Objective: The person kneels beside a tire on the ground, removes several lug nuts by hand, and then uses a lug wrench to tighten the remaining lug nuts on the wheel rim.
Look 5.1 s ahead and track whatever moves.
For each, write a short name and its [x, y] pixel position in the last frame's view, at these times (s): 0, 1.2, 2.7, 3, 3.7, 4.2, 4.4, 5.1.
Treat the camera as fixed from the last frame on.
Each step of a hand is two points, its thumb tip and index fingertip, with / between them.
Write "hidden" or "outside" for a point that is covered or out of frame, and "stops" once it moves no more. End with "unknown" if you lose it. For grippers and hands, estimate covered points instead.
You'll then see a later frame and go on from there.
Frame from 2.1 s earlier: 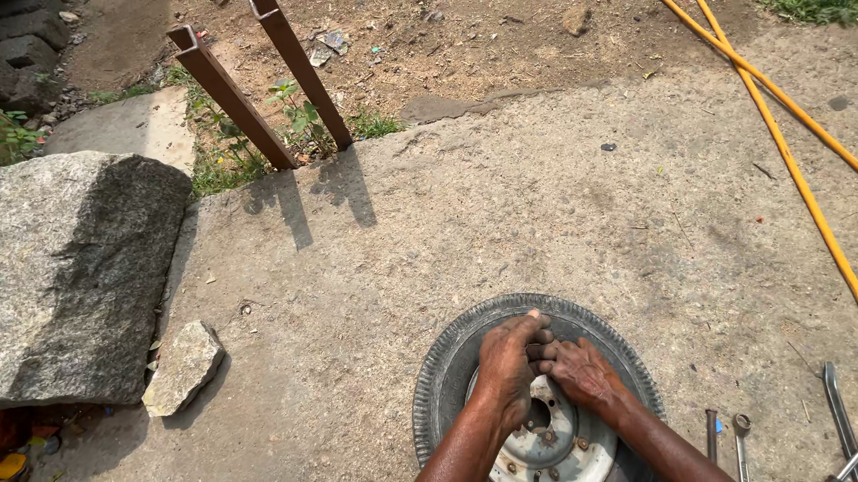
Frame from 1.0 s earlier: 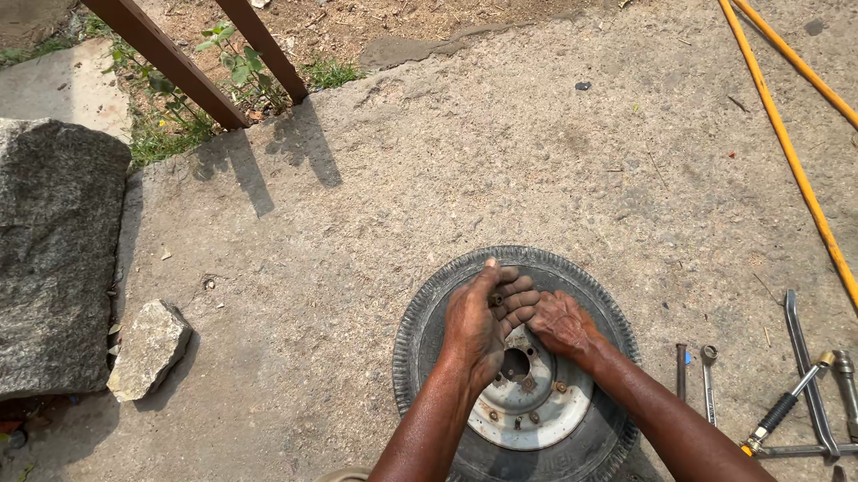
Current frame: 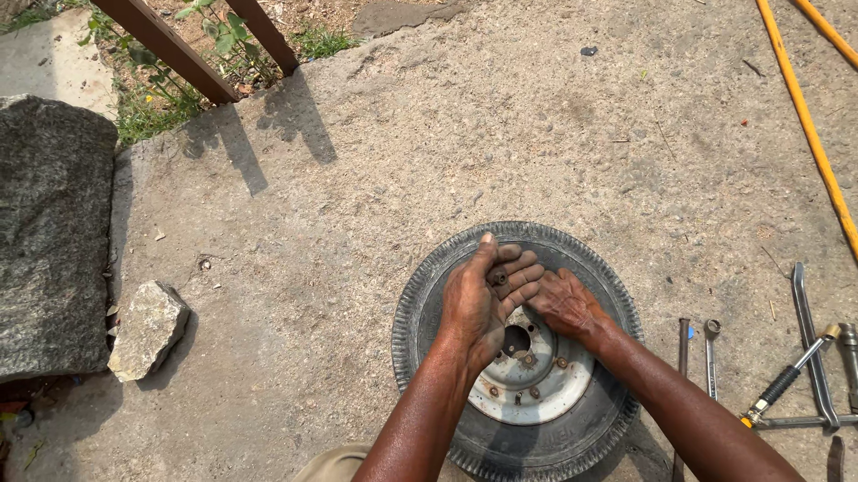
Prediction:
left hand: [484, 238]/[517, 250] [474, 241]/[506, 252] [507, 232]/[488, 233] [476, 265]/[449, 262] [441, 344]/[380, 347] stops
right hand: [539, 303]/[539, 304] [531, 302]/[533, 300] [509, 394]/[500, 389] [511, 392]/[495, 386] [510, 400]/[496, 391] [508, 404]/[498, 392] [514, 405]/[501, 396] [519, 409]/[502, 395]

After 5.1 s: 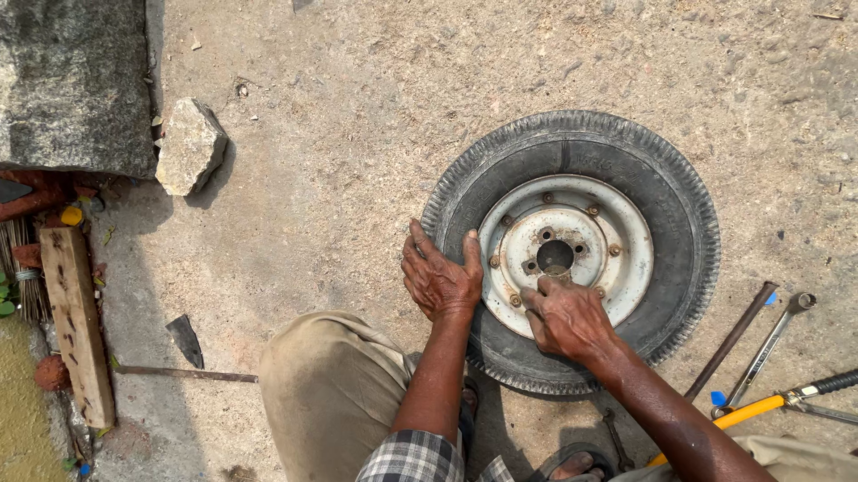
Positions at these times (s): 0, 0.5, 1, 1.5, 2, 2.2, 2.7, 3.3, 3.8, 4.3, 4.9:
T-handle lug wrench: [831, 414] [831, 414] [831, 414] [831, 414] [831, 414] [831, 414] [831, 414] [831, 414] [831, 414] outside outside
air inflator nozzle on yellow hose: [834, 383] [834, 383] [834, 383] [834, 383] [834, 383] [834, 383] [834, 383] [834, 383] [834, 383] [848, 378] outside
left hand: [473, 234]/[410, 221] [472, 234]/[409, 221] [471, 234]/[409, 222] [470, 234]/[406, 222] [451, 236]/[389, 223] [436, 230]/[374, 220] [411, 206]/[356, 190] [403, 201]/[346, 193] [401, 205]/[337, 198] [408, 218]/[343, 209] [412, 219]/[348, 210]
right hand: [537, 315]/[525, 297] [536, 314]/[528, 295] [542, 314]/[520, 296] [538, 313]/[528, 299] [510, 311]/[504, 307] [534, 300]/[533, 294] [810, 416]/[825, 421] [787, 388]/[845, 421] [788, 374]/[789, 383] outside [783, 421]/[780, 414]

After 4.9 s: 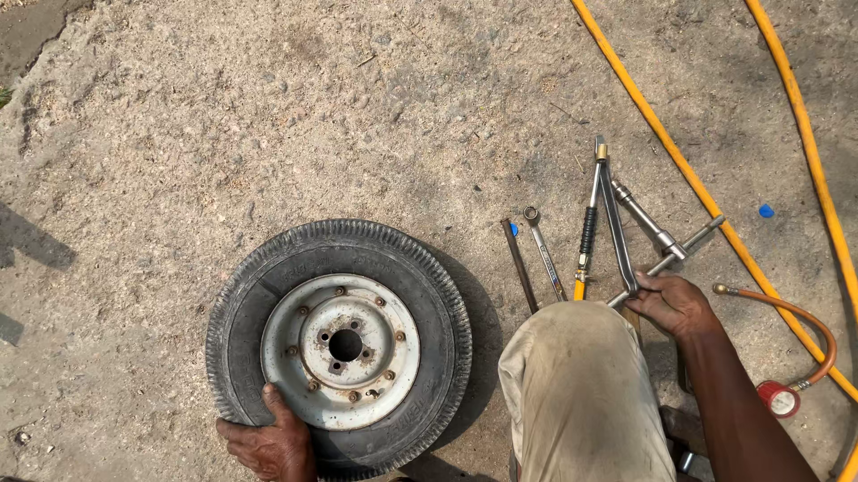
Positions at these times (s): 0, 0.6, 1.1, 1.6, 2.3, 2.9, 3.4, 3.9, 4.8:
T-handle lug wrench: [672, 245] [663, 226] [613, 172] [364, 274] [366, 263] [381, 285] [399, 234] [382, 250] [395, 254]
steel tire lever: [615, 225] [586, 206] stops
left hand: [269, 385]/[215, 426] [285, 375]/[230, 416] [312, 349]/[262, 386] [330, 344]/[274, 374] [348, 330]/[287, 363] [347, 321]/[289, 351] [346, 317]/[287, 347] [347, 320]/[290, 348] [345, 323]/[287, 354]
right hand: [635, 272]/[633, 267] [661, 234]/[681, 205] [614, 171]/[618, 158] [396, 252]/[396, 248] [405, 242]/[402, 232] [436, 256]/[365, 239] [425, 217]/[413, 195] [438, 238]/[390, 220] [432, 231]/[400, 229]

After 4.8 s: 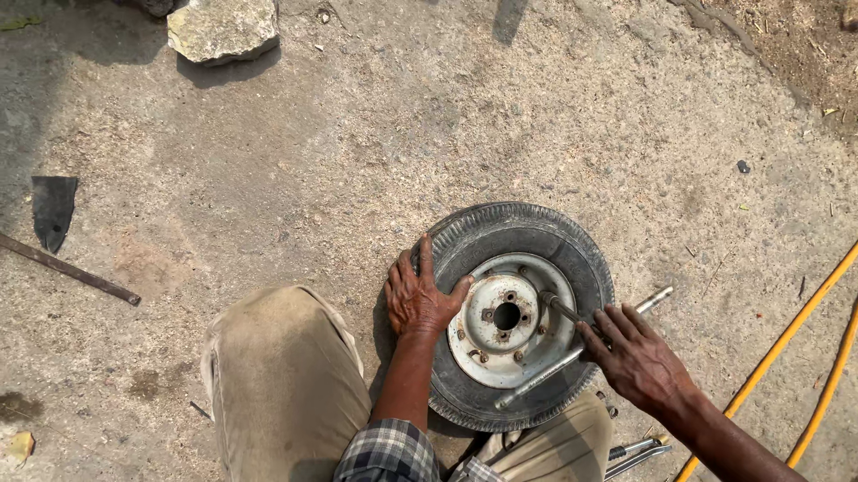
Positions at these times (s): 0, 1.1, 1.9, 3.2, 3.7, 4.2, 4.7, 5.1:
T-handle lug wrench: [590, 335] [594, 313] [590, 318] [587, 318] [572, 329] [630, 339] [551, 349] [569, 337]
left hand: [469, 281]/[423, 233] [471, 280]/[423, 231] [465, 285]/[418, 236] [452, 284]/[403, 235] [454, 282]/[404, 234] [446, 277]/[404, 237] [542, 382]/[535, 361] [529, 359]/[511, 339]
right hand: [594, 348]/[578, 315] [586, 311]/[603, 324] [567, 315]/[571, 312] [554, 310]/[568, 299] [539, 326]/[551, 299] [605, 337]/[609, 327] [541, 345]/[552, 317] [524, 315]/[537, 302]

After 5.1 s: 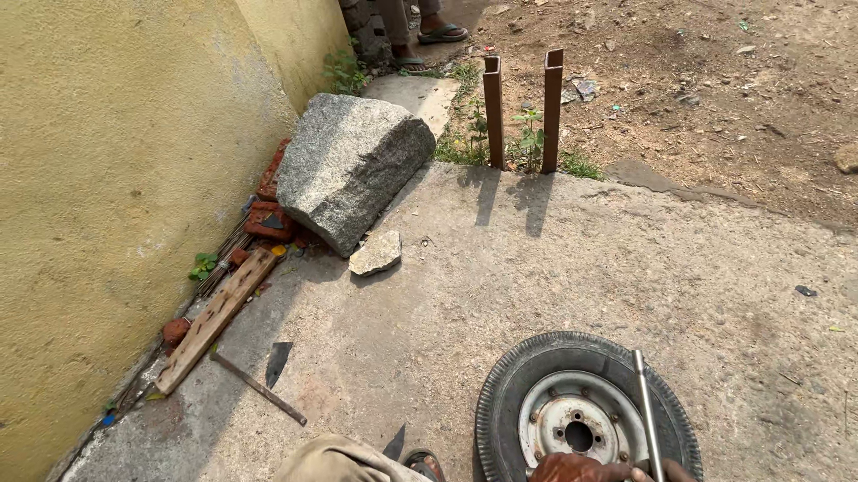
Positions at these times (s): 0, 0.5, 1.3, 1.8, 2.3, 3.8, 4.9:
T-handle lug wrench: [654, 462] [628, 475] [573, 464] [563, 474] [579, 459] outside [575, 444]
left hand: [592, 459]/[578, 448] [516, 353]/[501, 327] [502, 359]/[484, 323] [505, 366]/[487, 331] [524, 383]/[507, 349] [531, 400]/[519, 364] [524, 410]/[511, 370]
right hand: [615, 455]/[628, 443] outside [566, 474]/[574, 470] [570, 477]/[558, 468] [560, 438]/[570, 446] outside/[555, 462] [573, 455]/[589, 453]

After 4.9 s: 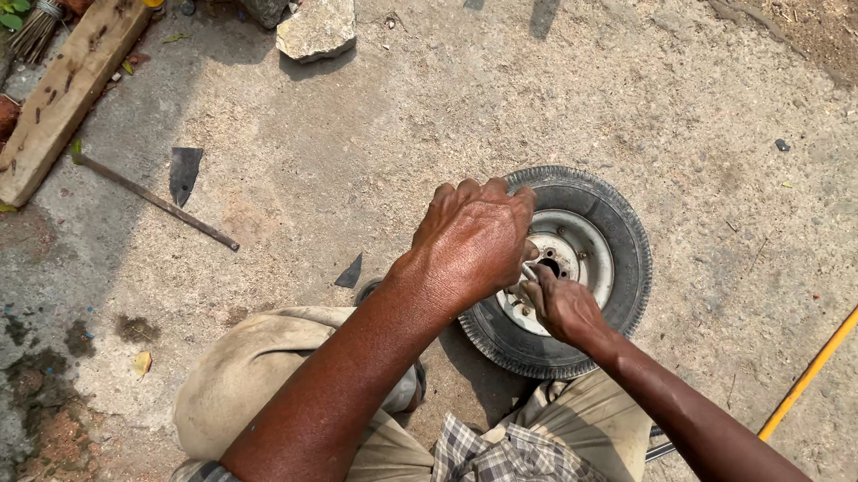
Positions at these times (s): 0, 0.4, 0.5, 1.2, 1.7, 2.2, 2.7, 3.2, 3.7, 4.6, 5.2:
T-handle lug wrench: [532, 274] [532, 295] [535, 295] [551, 289] [562, 294] [536, 297] [508, 299] [504, 316] [497, 316] [502, 344] [499, 352]
left hand: [531, 258]/[517, 211] [524, 259]/[520, 218] [526, 258]/[522, 218] [519, 259]/[515, 220] [536, 247]/[526, 218] [511, 306]/[491, 271] [455, 280]/[440, 308] [454, 251]/[443, 267] [455, 248]/[440, 258] [463, 243]/[453, 265] [502, 239]/[490, 252]
right hand: [531, 285]/[541, 281] [550, 309]/[527, 268] [546, 302]/[525, 275] [587, 294]/[527, 278] [556, 305]/[546, 289] [533, 316]/[534, 270] [545, 299]/[556, 277] [538, 331]/[563, 333] [543, 336]/[554, 341] [524, 381]/[527, 382] [498, 394]/[496, 406]

